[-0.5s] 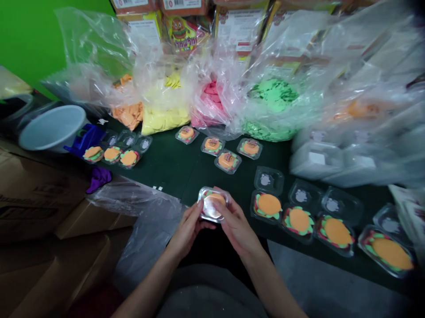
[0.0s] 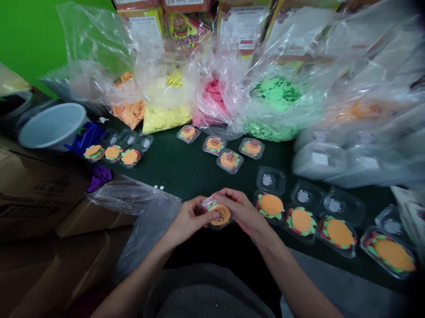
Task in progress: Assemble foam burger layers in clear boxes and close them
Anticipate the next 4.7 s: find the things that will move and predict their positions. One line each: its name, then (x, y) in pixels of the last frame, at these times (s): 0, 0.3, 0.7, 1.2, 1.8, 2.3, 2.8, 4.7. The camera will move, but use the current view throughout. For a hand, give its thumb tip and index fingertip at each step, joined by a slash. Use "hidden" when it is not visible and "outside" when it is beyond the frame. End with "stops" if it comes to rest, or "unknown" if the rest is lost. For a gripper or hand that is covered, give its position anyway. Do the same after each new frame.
clear box with foam burger: (218, 213) (217, 211) (220, 213) (218, 218) (220, 215) (224, 215) (227, 207) (203, 190)
left hand: (220, 215)/(215, 208) (210, 196)/(210, 201) (215, 196)/(210, 203) (220, 200)/(213, 202) (229, 197)/(221, 199) (219, 201)/(207, 211) (219, 202)/(212, 215) (197, 187)/(191, 193)
right hand: (216, 196)/(215, 198) (221, 193)/(221, 195) (225, 193)/(225, 194) (227, 205)/(231, 209) (219, 212)/(216, 202) (226, 211)/(221, 204) (227, 203)/(226, 194) (233, 181)/(216, 182)

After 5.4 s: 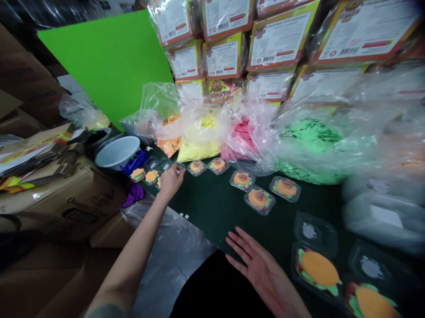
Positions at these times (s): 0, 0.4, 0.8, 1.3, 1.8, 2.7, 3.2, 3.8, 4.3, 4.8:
clear box with foam burger: (165, 179) (165, 188) (225, 247) (241, 248) (245, 248) (254, 261) (257, 257) (266, 255) (267, 258) (274, 261)
left hand: (187, 170)/(184, 172) (187, 178)/(184, 181) (243, 210)/(237, 213) (241, 211)/(247, 203) (239, 209)/(244, 211) (238, 212)/(242, 213) (243, 214)/(247, 213) (231, 265)/(249, 259) (237, 257)/(248, 245) (245, 260)/(260, 248)
right hand: (254, 238)/(238, 228) (235, 249)/(222, 240) (232, 259)/(225, 254) (247, 251)/(227, 255) (258, 254)/(230, 252) (265, 262)/(252, 240) (267, 256)/(250, 238) (282, 247)/(259, 236) (268, 262)/(259, 238) (272, 264)/(264, 239)

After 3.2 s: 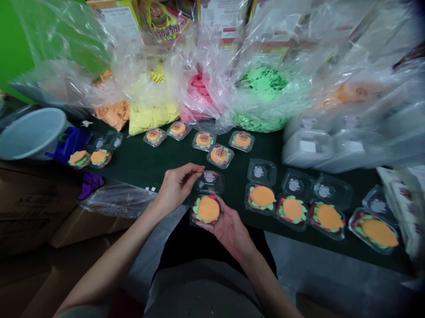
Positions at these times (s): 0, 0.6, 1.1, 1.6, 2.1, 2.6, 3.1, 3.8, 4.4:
clear box with foam burger: (207, 208) (214, 203) (214, 206) (219, 206) (222, 204) (221, 200) (225, 200) (228, 207) (220, 204)
left hand: (201, 173)/(205, 172) (194, 219)/(207, 210) (198, 211)/(205, 199) (205, 212)/(215, 198) (201, 222)/(217, 212) (203, 216)/(213, 202) (208, 215)/(220, 203) (206, 225)/(214, 215) (203, 216)/(204, 205)
right hand: (224, 201)/(211, 192) (235, 191)/(217, 188) (224, 206)/(217, 190) (227, 206)/(221, 189) (238, 200)/(225, 188) (230, 205)/(224, 186) (230, 203)/(226, 186) (227, 204)/(227, 193) (228, 200)/(222, 191)

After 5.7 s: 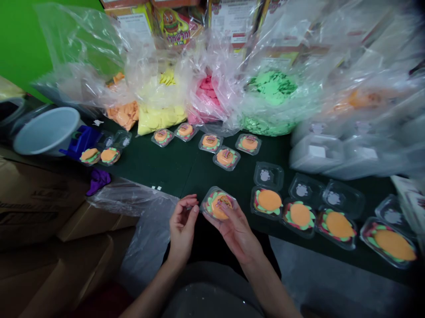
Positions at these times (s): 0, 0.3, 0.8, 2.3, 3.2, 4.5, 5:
clear box with foam burger: (218, 206) (217, 205) (216, 208) (214, 217) (229, 210) (230, 205) (223, 204)
left hand: (197, 207)/(196, 202) (199, 206)/(203, 217) (204, 196)/(199, 207) (220, 197)/(208, 201) (218, 197)/(213, 209) (218, 202)/(215, 213) (214, 195)/(210, 202)
right hand: (223, 202)/(223, 196) (218, 204)/(220, 192) (229, 198)/(224, 195) (228, 205)/(229, 210) (230, 203)/(229, 197) (236, 199)/(233, 191) (234, 206)/(236, 199)

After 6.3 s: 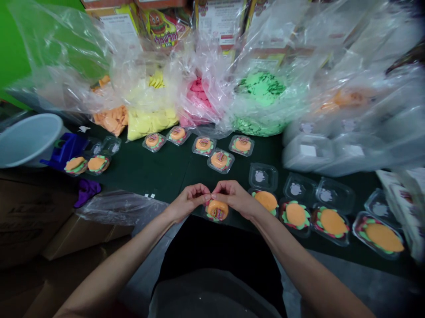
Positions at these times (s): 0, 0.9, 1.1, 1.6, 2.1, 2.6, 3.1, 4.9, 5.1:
clear box with foam burger: (216, 208) (218, 203) (216, 203) (214, 207) (217, 211) (217, 209) (215, 209) (166, 151) (166, 151)
left hand: (213, 195)/(210, 196) (205, 204)/(205, 198) (204, 200)/(202, 196) (207, 199)/(204, 200) (211, 200)/(209, 201) (210, 198)/(208, 199) (210, 193)/(208, 198) (120, 157)/(101, 145) (116, 155)/(115, 153)
right hand: (208, 195)/(213, 197) (213, 216)/(215, 190) (213, 215)/(215, 189) (211, 215)/(212, 195) (209, 201)/(212, 202) (210, 200)/(212, 199) (206, 199)/(210, 197) (219, 214)/(215, 215) (208, 218)/(204, 212)

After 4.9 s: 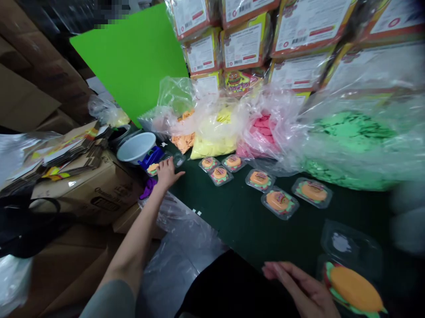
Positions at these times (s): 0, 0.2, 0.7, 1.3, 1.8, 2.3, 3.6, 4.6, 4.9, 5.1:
clear box with foam burger: (167, 166) (169, 168) (184, 188) (189, 197) (218, 235) (285, 270) (297, 273) (297, 293) stops
left hand: (183, 170)/(174, 158) (180, 167)/(179, 166) (198, 170)/(198, 166) (193, 173)/(189, 173) (213, 194)/(208, 196) (258, 235)/(265, 229) (263, 259)/(264, 277) (282, 263)/(261, 266) (284, 265)/(260, 265) (294, 266)/(267, 262)
right hand: (274, 267)/(266, 266) (259, 264)/(251, 255) (256, 271)/(247, 264) (209, 237)/(205, 232) (237, 230)/(221, 228) (296, 251)/(271, 241) (298, 267)/(290, 247) (303, 275)/(305, 280) (293, 282)/(296, 281) (278, 288)/(275, 267)

